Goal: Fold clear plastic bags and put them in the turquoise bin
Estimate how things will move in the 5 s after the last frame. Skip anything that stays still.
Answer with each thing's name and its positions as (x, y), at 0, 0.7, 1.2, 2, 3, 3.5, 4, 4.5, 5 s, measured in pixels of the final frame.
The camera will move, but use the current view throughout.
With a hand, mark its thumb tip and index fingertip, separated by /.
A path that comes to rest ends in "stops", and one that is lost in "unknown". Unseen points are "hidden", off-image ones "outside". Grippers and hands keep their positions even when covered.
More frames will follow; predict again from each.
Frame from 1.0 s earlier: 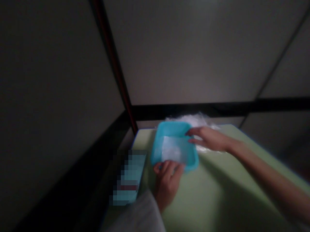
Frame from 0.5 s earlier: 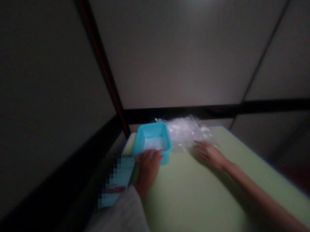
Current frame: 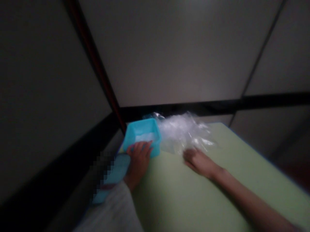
clear plastic bag: (186, 145) (182, 163) (192, 175) (190, 185) (191, 180) (190, 174) (180, 176) (181, 182) (182, 181)
left hand: (150, 148)/(152, 143) (166, 172)/(170, 156) (177, 181)/(174, 189) (164, 159)/(175, 170) (174, 172)/(171, 176) (167, 169)/(165, 163) (157, 165)/(154, 152) (183, 210)/(190, 186) (183, 215)/(193, 190)
right hand: (185, 163)/(185, 162) (189, 164)/(187, 169) (191, 149)/(189, 157) (189, 162)/(187, 154) (195, 149)/(198, 134) (201, 148)/(203, 129) (203, 148)/(197, 143) (184, 178)/(173, 169) (199, 152)/(192, 144)

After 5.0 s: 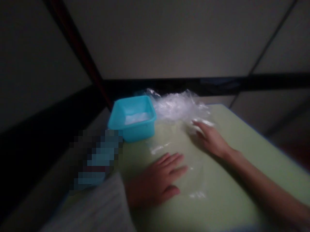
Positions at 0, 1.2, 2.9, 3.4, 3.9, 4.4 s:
clear plastic bag: (178, 162) (190, 184) (197, 182) (197, 181) (191, 185) (190, 182)
left hand: (180, 195)/(191, 171) (175, 170)/(182, 159) (176, 175)/(182, 174) (179, 192)/(185, 165) (179, 167)/(178, 146) (174, 165)/(175, 146)
right hand: (197, 133)/(191, 125) (185, 149)/(176, 145) (195, 139)/(196, 139) (190, 144)/(184, 141) (181, 161)/(174, 140) (182, 158)/(178, 137)

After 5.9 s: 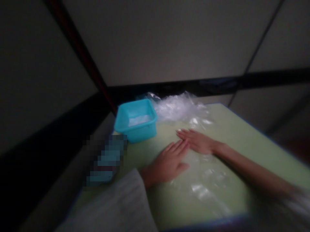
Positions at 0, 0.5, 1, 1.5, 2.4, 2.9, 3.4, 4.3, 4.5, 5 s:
clear plastic bag: (193, 173) (192, 171) (189, 172) (188, 168) (188, 166) (189, 168) stops
left hand: (188, 167)/(190, 147) (170, 159)/(171, 144) (169, 159)/(168, 142) (168, 159)/(167, 142) (168, 157)/(169, 141) (206, 173)/(202, 154) (168, 159)/(170, 146) (168, 158)/(168, 143) (190, 165)/(187, 145) (203, 174)/(200, 154)
right hand: (186, 145)/(177, 136) (186, 145)/(177, 135) (185, 167)/(177, 144) (203, 153)/(196, 139) (206, 172)/(202, 148) (206, 172)/(202, 149) (207, 172)/(203, 149) (211, 195)/(207, 158) unknown

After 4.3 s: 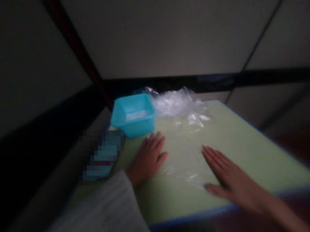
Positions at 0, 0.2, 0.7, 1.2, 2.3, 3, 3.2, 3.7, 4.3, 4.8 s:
left hand: (166, 153)/(166, 139) (188, 160)/(185, 141) (200, 168)/(197, 150) (167, 154)/(167, 140) (163, 152)/(162, 138) (153, 139)/(155, 135) (153, 140)/(155, 134) (157, 148)/(160, 137) (149, 142)/(156, 133) (162, 152)/(163, 139)

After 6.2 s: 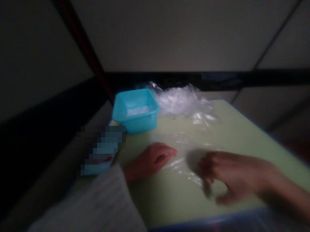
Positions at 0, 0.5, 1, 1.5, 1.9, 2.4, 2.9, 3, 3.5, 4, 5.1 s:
clear plastic bag: (186, 160) (185, 155) (185, 152) (183, 153) (183, 152) (185, 153) (186, 153) (185, 153) (183, 156) (186, 166) (190, 183)
left hand: (171, 157)/(177, 158) (182, 172)/(188, 171) (182, 181)/(196, 175) (183, 186)/(193, 179) (183, 186)/(184, 188) (182, 180)/(182, 182) (174, 163)/(178, 161) (173, 163)/(178, 160) (183, 180)/(186, 180) (190, 207)/(200, 199) (161, 144)/(164, 131)

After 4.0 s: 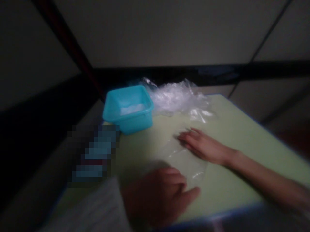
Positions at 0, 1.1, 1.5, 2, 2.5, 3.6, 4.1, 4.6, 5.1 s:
clear plastic bag: (183, 164) (188, 181) (184, 182) (184, 180) (179, 174) (182, 152) (180, 148) (179, 148) (177, 149)
left hand: (188, 206)/(198, 197) (157, 143)/(160, 130) (155, 143)/(158, 134) (174, 151)/(178, 155) (175, 154)/(180, 158) (165, 146)/(176, 161) (171, 150)/(176, 157) (169, 147)/(173, 154) (167, 152)/(175, 155)
right hand: (185, 147)/(177, 140) (192, 138)/(186, 132) (189, 141)/(182, 134) (185, 148)/(187, 156) outside/(209, 230) (198, 158)/(203, 161) (192, 141)/(188, 129) (201, 157)/(199, 136) (200, 154)/(198, 135)

